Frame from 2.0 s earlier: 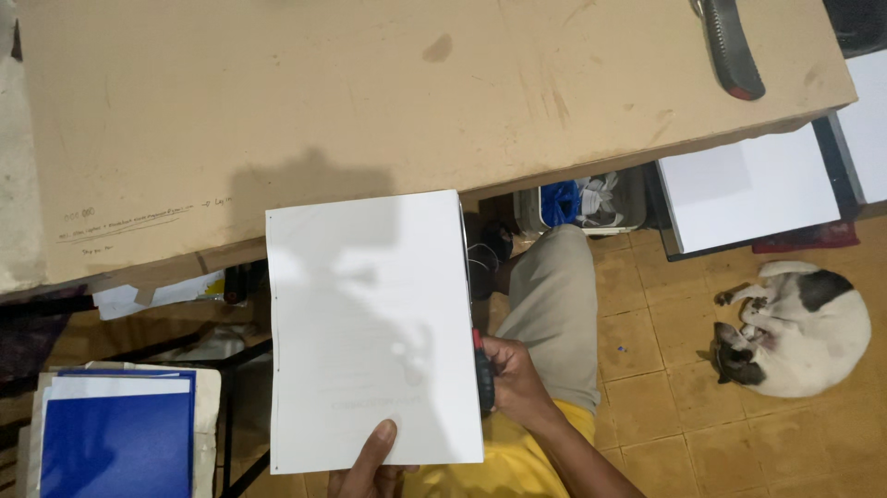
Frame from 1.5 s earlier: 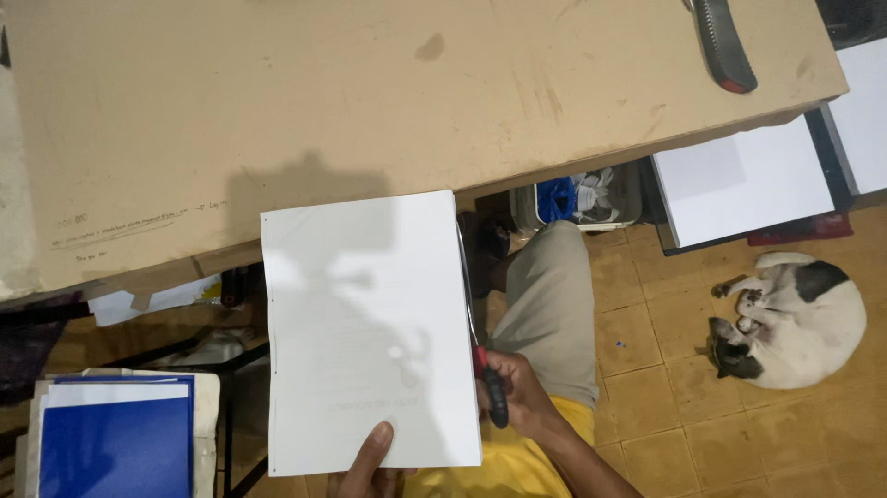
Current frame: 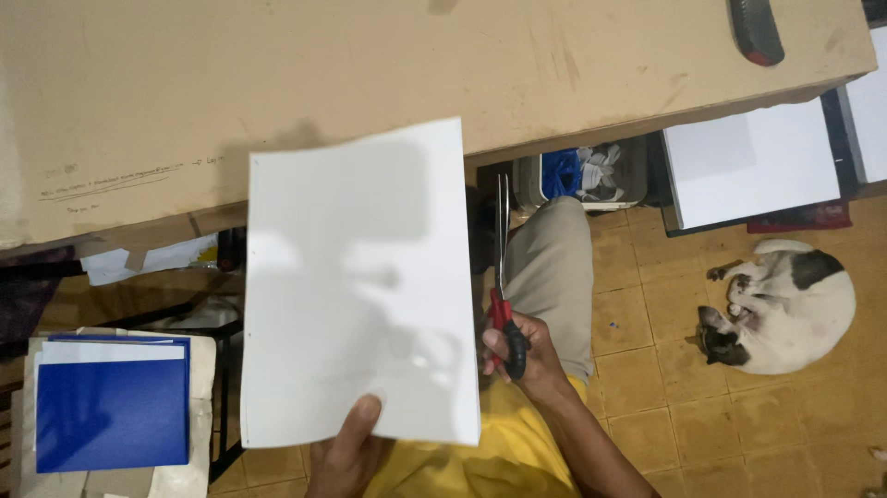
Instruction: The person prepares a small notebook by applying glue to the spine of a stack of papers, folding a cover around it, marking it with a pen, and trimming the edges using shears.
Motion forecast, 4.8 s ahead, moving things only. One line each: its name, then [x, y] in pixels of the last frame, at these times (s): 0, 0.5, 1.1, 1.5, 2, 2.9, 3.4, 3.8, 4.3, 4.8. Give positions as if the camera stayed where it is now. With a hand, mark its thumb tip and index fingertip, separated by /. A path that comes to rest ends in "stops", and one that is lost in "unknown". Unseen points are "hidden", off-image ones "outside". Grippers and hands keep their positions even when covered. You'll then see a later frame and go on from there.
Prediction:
stapled white paper booklet: [359, 288] [363, 211] [368, 219] [365, 225] [293, 158] [323, 175] stops
red and black handled shears: [500, 302] [497, 321] [490, 330] [532, 284] [524, 293] [479, 313] stops
left hand: [375, 396]/[365, 346] [393, 303]/[358, 269] [404, 304]/[396, 295] [361, 308]/[349, 288] [275, 271]/[279, 230] [436, 239]/[435, 239] [435, 239]/[433, 248] [436, 238]/[431, 244] stops
right hand: [485, 333]/[493, 345] [488, 361]/[494, 371] [469, 356]/[491, 369] [507, 314]/[511, 326] [506, 318]/[511, 336] [480, 352]/[469, 351] [483, 347]/[472, 347] [468, 343]/[471, 344] [484, 342]/[473, 345] [482, 345]/[474, 349]

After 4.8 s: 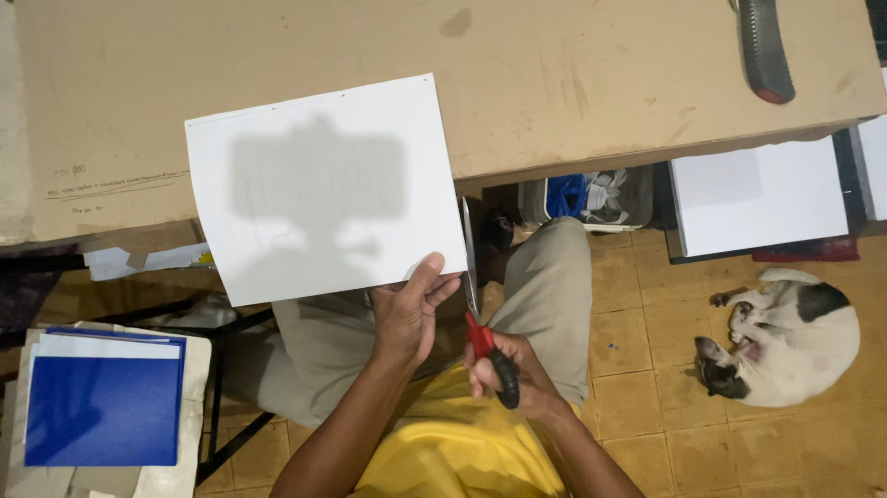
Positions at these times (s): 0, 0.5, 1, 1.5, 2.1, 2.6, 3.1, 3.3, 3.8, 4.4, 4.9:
stapled white paper booklet: [327, 191] [328, 190] [335, 207] [337, 220] [337, 220] [336, 219] [336, 219] [337, 220] [337, 220] [340, 226] [342, 236]
red and black handled shears: [478, 329] [479, 329] [482, 330] [484, 338] [487, 340] [483, 342] [492, 346] [487, 344] [485, 342] [480, 330] [488, 336]
left hand: [437, 260]/[431, 259] [439, 258]/[424, 248] [386, 272]/[388, 266] [393, 283]/[361, 258] [391, 283]/[364, 262] [391, 283]/[370, 262] [392, 286]/[357, 259] [391, 286]/[360, 260] [390, 285]/[368, 262] [393, 288]/[392, 284] [395, 294]/[362, 270]
right hand: [476, 368]/[468, 371] [466, 366]/[473, 369] [476, 369]/[473, 374] [470, 375]/[475, 378] [498, 380]/[475, 381] [465, 374]/[479, 380] [498, 386]/[486, 390] [479, 382]/[482, 388] [469, 377]/[480, 383] [468, 367]/[472, 368] [467, 367]/[485, 379]

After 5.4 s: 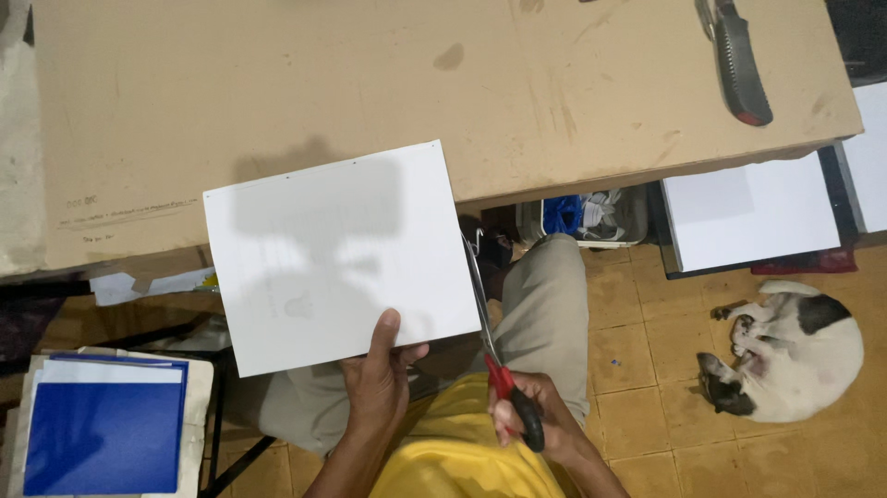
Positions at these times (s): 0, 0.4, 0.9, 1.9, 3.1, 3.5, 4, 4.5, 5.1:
stapled white paper booklet: [341, 259] [346, 286] [346, 293] [347, 301] [360, 353] [357, 290] [350, 302] stops
red and black handled shears: [496, 368] [487, 350] [486, 352] [482, 348] [491, 378] [496, 362] [480, 340] [479, 344] [486, 344]
left hand: [392, 317]/[351, 291] [396, 346]/[369, 318] [396, 354]/[370, 324] [395, 362]/[351, 328] [397, 425]/[354, 398] [401, 350]/[371, 317] [391, 367]/[350, 331] [387, 371]/[358, 336] [394, 365]/[384, 353]
right hand: [492, 408]/[492, 419] [464, 378]/[456, 365] [461, 383]/[468, 388] [465, 384]/[473, 388] [469, 408]/[473, 405] [478, 391]/[480, 402] [451, 371]/[445, 348] [456, 372]/[467, 384] [463, 375]/[466, 379]

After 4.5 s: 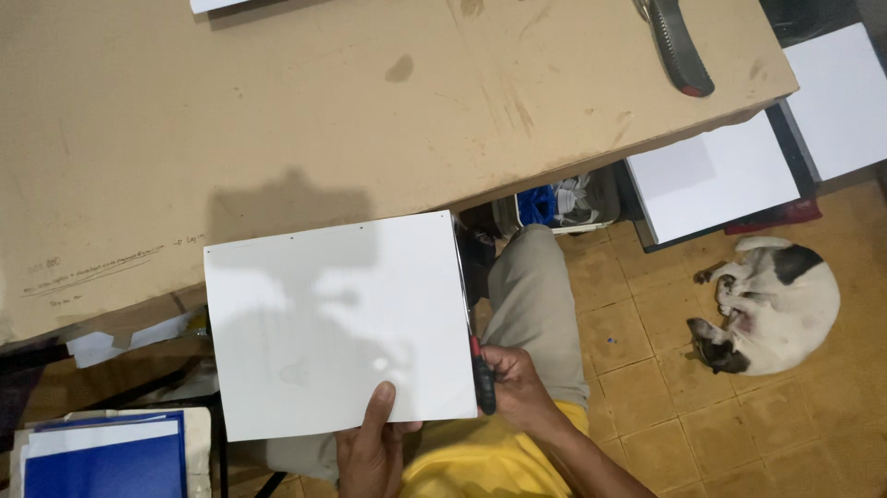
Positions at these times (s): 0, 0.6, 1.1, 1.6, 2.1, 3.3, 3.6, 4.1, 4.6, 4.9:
stapled white paper booklet: [340, 326] [340, 323] [334, 290] [335, 293] [341, 300] [342, 303] [336, 295] [319, 263] [331, 251] [327, 249]
red and black handled shears: [475, 346] [483, 345] [482, 354] [490, 343] [484, 359] [486, 360] [493, 337] [490, 237] [507, 349] [494, 359]
left hand: [388, 387]/[354, 356] [394, 380]/[383, 369] [390, 344]/[353, 319] [390, 347]/[352, 322] [395, 356]/[368, 329] [395, 359]/[361, 333] [387, 352]/[358, 328] [379, 327]/[375, 315] [408, 306]/[406, 319] [431, 300]/[413, 293]
right hand: [457, 377]/[469, 388] [464, 379]/[467, 382] [466, 387]/[475, 390] [468, 380]/[477, 388] [457, 382]/[459, 385] [461, 387]/[480, 397] [474, 374]/[481, 378] [459, 277]/[457, 257] [497, 386]/[494, 385] [498, 400]/[484, 398]

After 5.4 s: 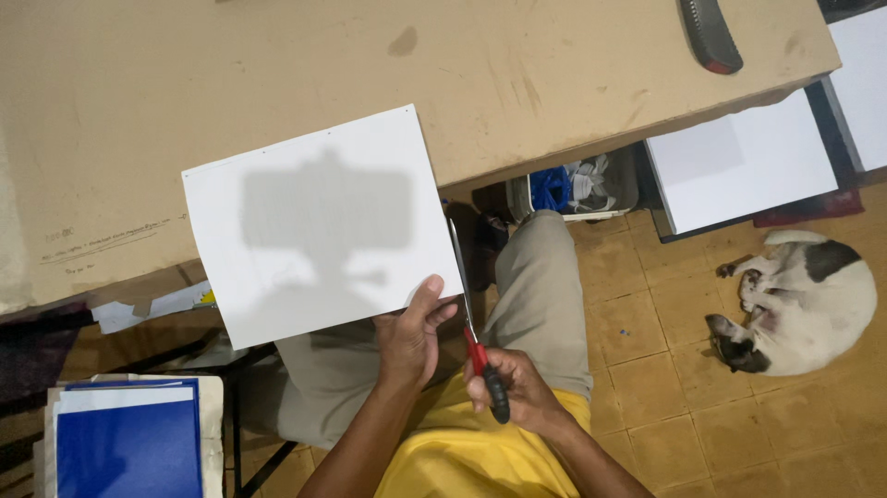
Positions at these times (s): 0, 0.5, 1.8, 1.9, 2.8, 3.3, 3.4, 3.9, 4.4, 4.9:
stapled white paper booklet: [323, 228] [322, 228] [323, 231] [327, 237] [333, 251] [336, 260] [337, 261] [340, 262] [340, 262] [347, 271]
red and black handled shears: [475, 349] [479, 349] [477, 339] [474, 334] [478, 346] [477, 339] [488, 334] [483, 345] stops
left hand: [436, 280]/[411, 263] [435, 281]/[415, 268] [396, 286]/[377, 270] [398, 293]/[375, 275] [401, 309]/[370, 290] [407, 317]/[376, 292] [409, 317]/[376, 293] [411, 319]/[375, 292] [411, 319]/[377, 292] [415, 329]/[387, 303]
right hand: [468, 386]/[469, 386] [466, 386]/[477, 389] [470, 374]/[473, 378] [465, 370]/[468, 373] [470, 382]/[475, 387] [460, 371]/[475, 378] [473, 375]/[481, 379] [470, 379]/[482, 384] [465, 382]/[477, 387] [461, 369]/[470, 376]

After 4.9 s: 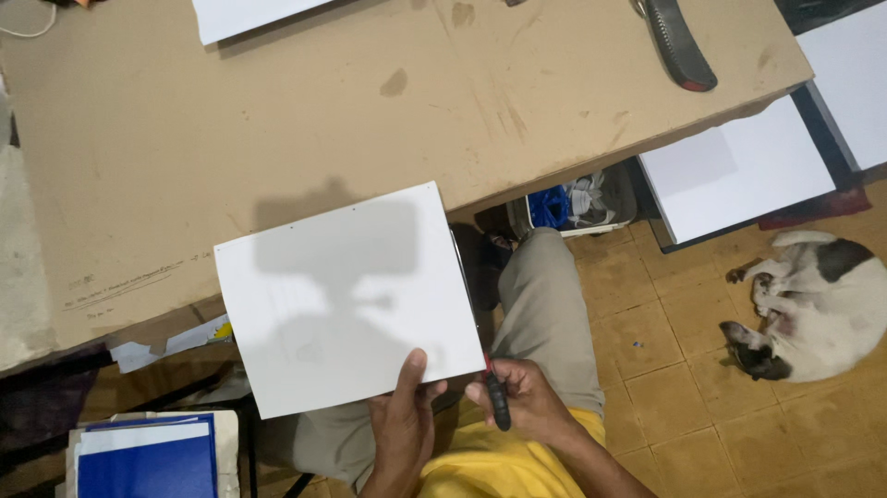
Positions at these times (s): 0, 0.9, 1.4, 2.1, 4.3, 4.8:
stapled white paper booklet: [349, 300] [351, 312] [288, 304] [288, 178] [164, 278] [164, 278]
red and black handled shears: [486, 361] [492, 350] [560, 270] [544, 67] hidden [489, 118]
white cover sheet: hidden hidden hidden hidden [435, 15] [302, 167]
left hand: [417, 353]/[390, 329] [419, 367]/[399, 346] [292, 368]/[286, 343] [224, 110]/[247, 102] [169, 312]/[119, 212] [205, 240]/[190, 220]
right hand: [467, 391]/[476, 397] [472, 389]/[469, 378] [545, 303]/[562, 286] [547, 110]/[557, 105] [679, 64]/[643, 118] [379, 117]/[386, 84]

